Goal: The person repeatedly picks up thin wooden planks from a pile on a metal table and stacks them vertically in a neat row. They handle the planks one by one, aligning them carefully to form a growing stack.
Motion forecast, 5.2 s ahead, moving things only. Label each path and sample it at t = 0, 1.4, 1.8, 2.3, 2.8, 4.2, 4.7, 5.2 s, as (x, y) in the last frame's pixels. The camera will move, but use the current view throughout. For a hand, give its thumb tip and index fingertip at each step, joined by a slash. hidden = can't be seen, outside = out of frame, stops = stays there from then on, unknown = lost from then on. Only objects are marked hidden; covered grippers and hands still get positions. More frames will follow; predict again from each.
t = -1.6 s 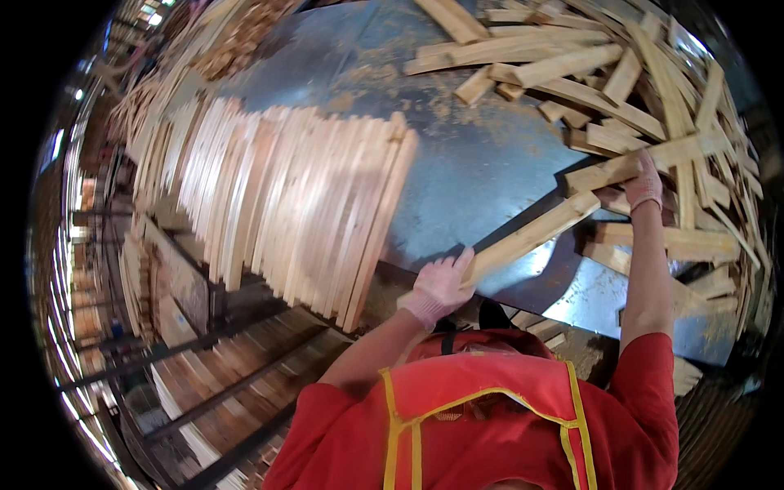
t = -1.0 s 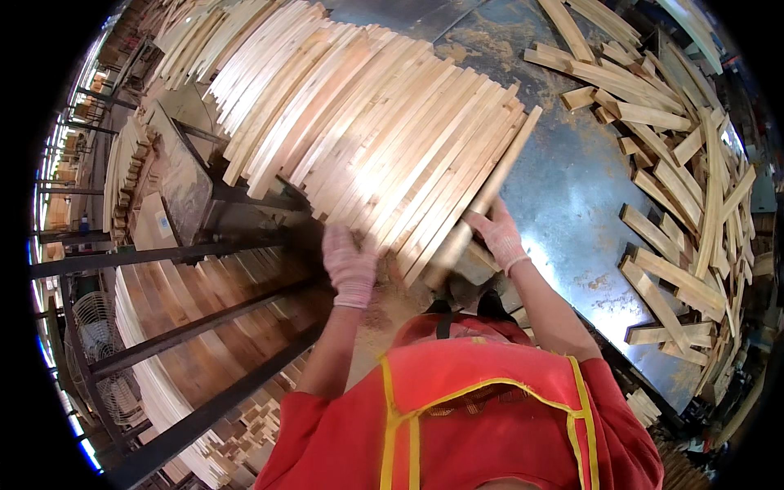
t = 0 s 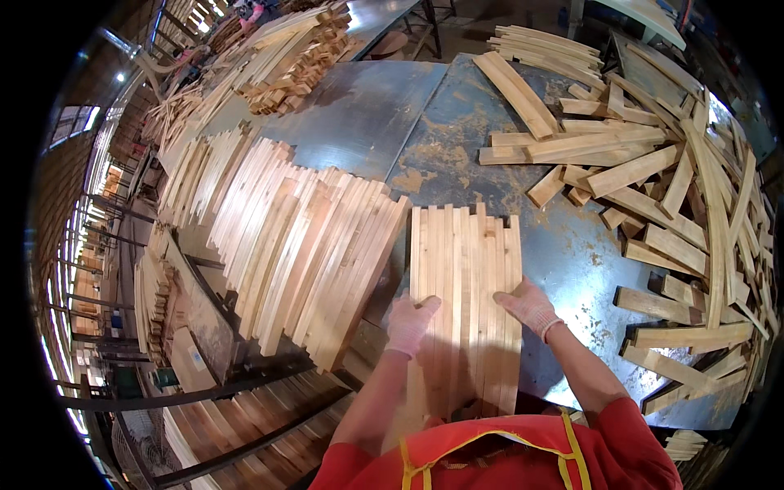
bundle of wooden planks: (466, 306) (442, 309) (440, 304) (440, 304) (440, 304) (440, 304) (440, 304) (427, 305)
left hand: (437, 300)/(410, 293) (376, 384)/(375, 387) (371, 372)/(378, 367) (388, 326)/(379, 285) (256, 294)/(249, 282) (254, 284)/(232, 268) (383, 393)/(391, 400) (337, 384)/(363, 379)
right hand: (495, 295)/(517, 279) (471, 342)/(481, 309) (481, 371)/(490, 346) (451, 368)/(458, 347) (493, 380)/(498, 362) (436, 373)/(446, 362) (437, 379)/(455, 366) (442, 385)/(446, 370)

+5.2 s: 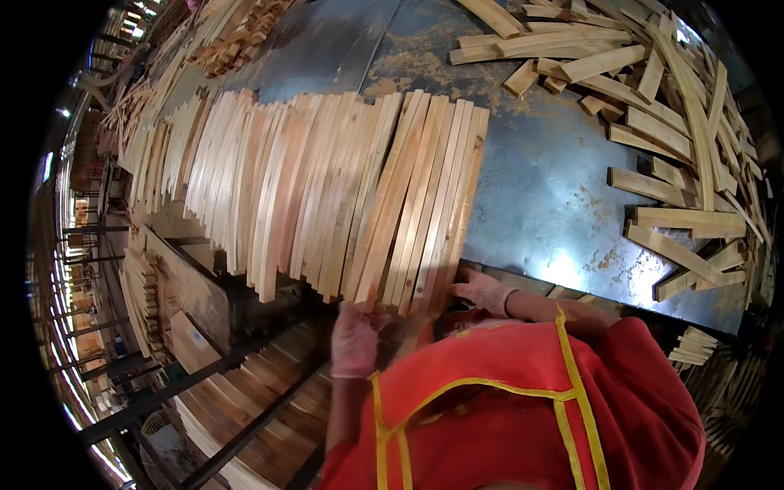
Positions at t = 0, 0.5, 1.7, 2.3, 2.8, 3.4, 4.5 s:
bundle of wooden planks: (423, 202) (452, 192) (438, 200) (438, 200) (438, 200) (440, 199) (392, 181)
tan wooden plank: (387, 202) (426, 181) (445, 189) (311, 198) (322, 197) (342, 187) hidden
left hand: (344, 303)/(371, 294) (429, 221)/(399, 186) (289, 235)/(264, 212) (275, 216)/(261, 216) (300, 202)/(289, 203) (418, 225)/(399, 201) (298, 194)/(302, 197)
right hand: (452, 290)/(452, 276) (449, 278)/(446, 273) (432, 202)/(456, 167) (291, 218)/(314, 193) (303, 232)/(338, 212) (442, 96)/(447, 82) (409, 215)/(417, 211)

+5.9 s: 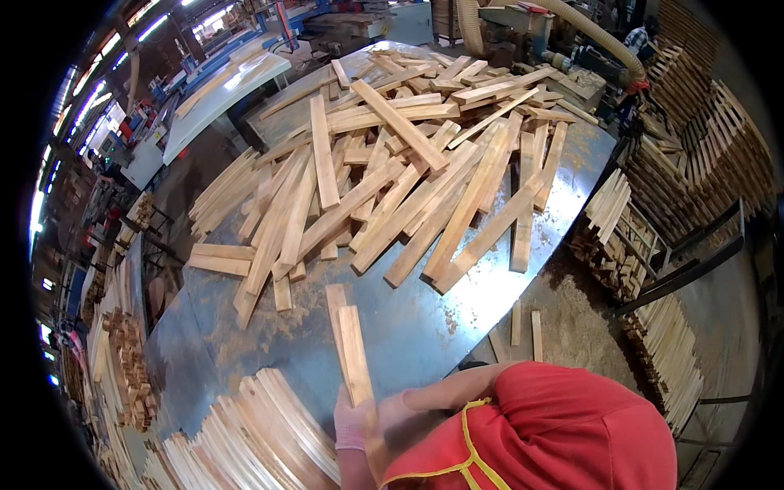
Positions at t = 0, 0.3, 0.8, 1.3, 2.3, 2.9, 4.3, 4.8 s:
pair of pale wooden planks: (350, 358) (314, 416) (329, 427) (329, 427) hidden hidden hidden hidden
pinkish wooden plank: (410, 211) (410, 211) (413, 237) (259, 425) hidden hidden hidden hidden
long tan wooden plank: (472, 202) (472, 202) (472, 202) (472, 202) (472, 202) (492, 209) (310, 412) hidden
tan wooden plank: (492, 230) (492, 230) (492, 230) (492, 230) (492, 230) (492, 230) (492, 230) (450, 233)
left hand: (369, 399)/(356, 384) (350, 435)/(322, 427) (372, 405)/(338, 401) (288, 462)/(288, 459) outside (413, 356)/(374, 339) (354, 456)/(337, 454) (363, 419)/(327, 411)
right hand: (368, 438)/(379, 426) (388, 335)/(389, 325) (425, 239)/(417, 231) (313, 402)/(272, 394) (433, 365)/(418, 348) (448, 291)/(442, 284) (335, 417)/(331, 404) (423, 289)/(413, 283)

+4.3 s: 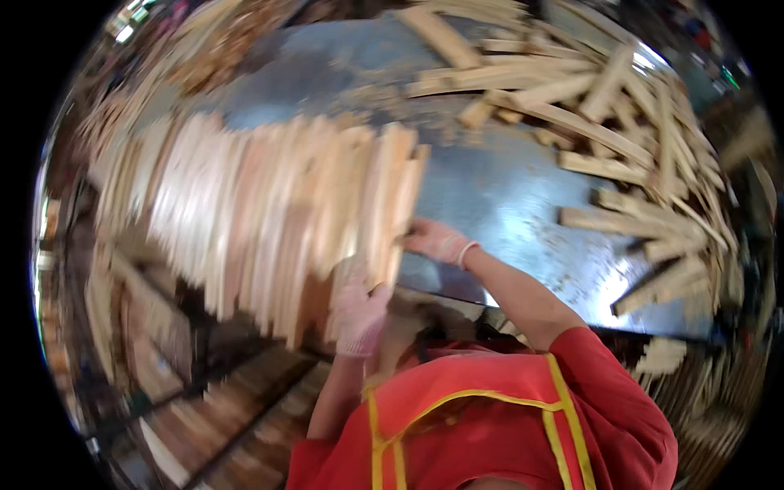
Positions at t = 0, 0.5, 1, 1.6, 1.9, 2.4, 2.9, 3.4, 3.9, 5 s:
tan wooden plank: (619, 224) (640, 225) (602, 253) (512, 229) (425, 224) hidden hidden hidden hidden hidden
pale wooden plank: (639, 209) (639, 209) (616, 215) (509, 240) (457, 232) (429, 218) hidden hidden hidden hidden
light yellow wooden plank: hidden hidden (718, 207) (718, 207) (718, 207) (718, 207) (643, 195) (496, 215) (416, 237) hidden
light brown wooden plank: (578, 126) (578, 126) (578, 126) (578, 126) (578, 126) (578, 126) (578, 126) (578, 126) (578, 126) (477, 211)
left hand: (379, 290)/(363, 273) (417, 268)/(403, 231) (516, 274)/(512, 235) (452, 291)/(448, 276) (458, 242)/(449, 236) (410, 285)/(396, 258) (467, 261)/(462, 233) (471, 260)/(457, 236) (461, 270)/(450, 236) (486, 245)/(470, 236)
right hand: (402, 242)/(403, 228) (563, 237)/(561, 224) (619, 218)/(617, 203) (504, 245)/(502, 249) (446, 238)/(458, 241) (625, 216)/(619, 217) (616, 180)/(600, 175) (489, 298)/(480, 285) (599, 201)/(598, 188) (491, 296)/(492, 280)

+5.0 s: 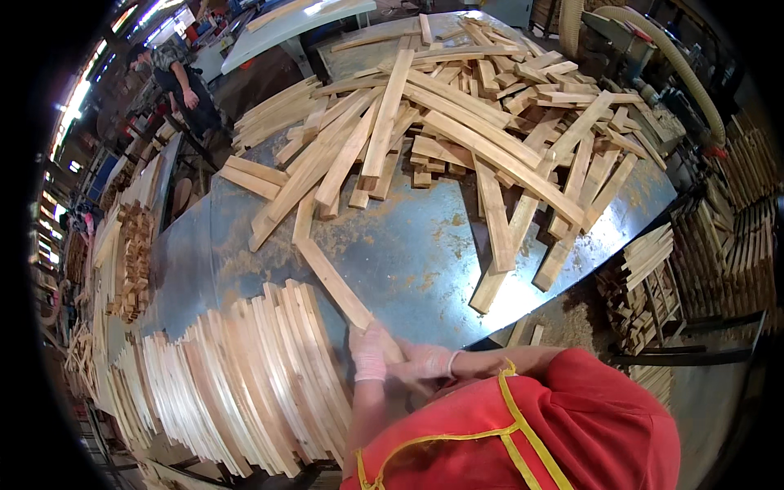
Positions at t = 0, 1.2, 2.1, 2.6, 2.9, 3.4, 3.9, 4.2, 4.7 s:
light brown wooden plank: (349, 306) (331, 352) hidden hidden hidden hidden hidden hidden hidden
pale wooden plank: (387, 116) (379, 125) (335, 336) hidden hidden hidden hidden hidden hidden
pair of long wooden planks: (502, 159) (502, 159) (502, 159) (417, 88) (424, 84) (453, 214) (359, 342) (370, 331) (370, 331)
long light brown wooden plank: (494, 214) (494, 214) (494, 214) (494, 214) (494, 214) (494, 214) (494, 214) (494, 214) (463, 242)
light yellow wooden plank: hidden hidden (525, 217) (525, 217) (525, 217) (525, 217) (525, 217) (525, 217) (513, 207)
brown wooden plank: hidden hidden hidden hidden hidden (574, 229) (574, 229) (574, 229) (538, 230)
left hand: (380, 324)/(369, 321) (387, 336)/(360, 325) (361, 365)/(329, 342) (355, 373)/(323, 358) (352, 373)/(321, 357) (361, 355)/(325, 345) (371, 357)/(343, 337) (468, 321)/(431, 298) (484, 298)/(442, 270)
right hand: (393, 369)/(399, 350) (370, 158)/(377, 162) (444, 262)/(436, 249) (476, 118)/(476, 97) (476, 109)/(472, 90) (469, 275)/(476, 242) (451, 279)/(452, 269) (588, 203)/(597, 204) (542, 223)/(543, 218)

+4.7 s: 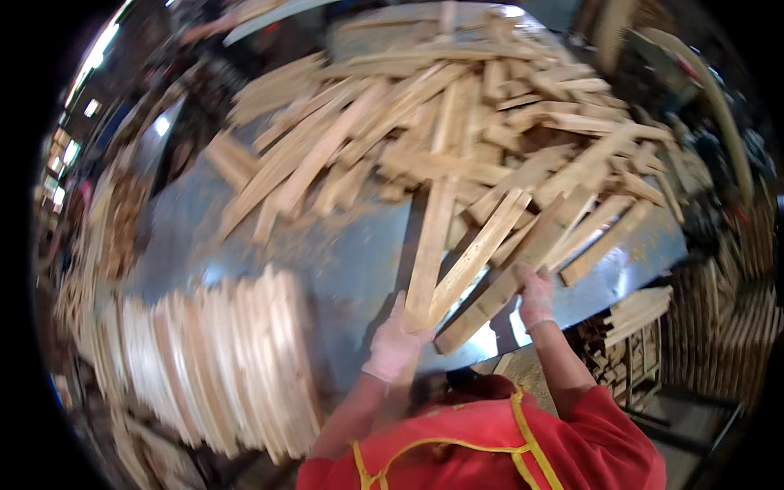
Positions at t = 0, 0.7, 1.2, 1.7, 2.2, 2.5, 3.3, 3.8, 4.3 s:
long light brown wooden plank: (426, 269) (304, 344) hidden hidden hidden hidden hidden hidden hidden
light yellow wooden plank: (478, 255) (303, 355) hidden hidden hidden hidden hidden hidden hidden
brown wooden plank: (512, 276) (340, 337) (308, 331) (352, 241) hidden hidden hidden hidden hidden
pale wooden plank: hidden hidden hidden hidden (444, 164) (409, 201) (341, 340) stops
tan wooden plank: hidden hidden hidden hidden (479, 182) (479, 182) (479, 182) (460, 189) (379, 295)
left hand: (433, 336)/(397, 295) (367, 412)/(343, 392) (339, 421)/(303, 407) (386, 381)/(341, 362) (408, 379)/(374, 355) (369, 406)/(332, 390) (291, 434)/(300, 428) (261, 407)/(264, 391) (229, 415)/(206, 405)
right hand: (522, 266)/(526, 258) (350, 337)/(356, 320) (338, 363)/(333, 340) (373, 314)/(367, 306) (467, 194)/(470, 172) (445, 226)/(426, 195) (354, 327)/(358, 327) (455, 208)/(433, 181) (368, 186)/(376, 177)

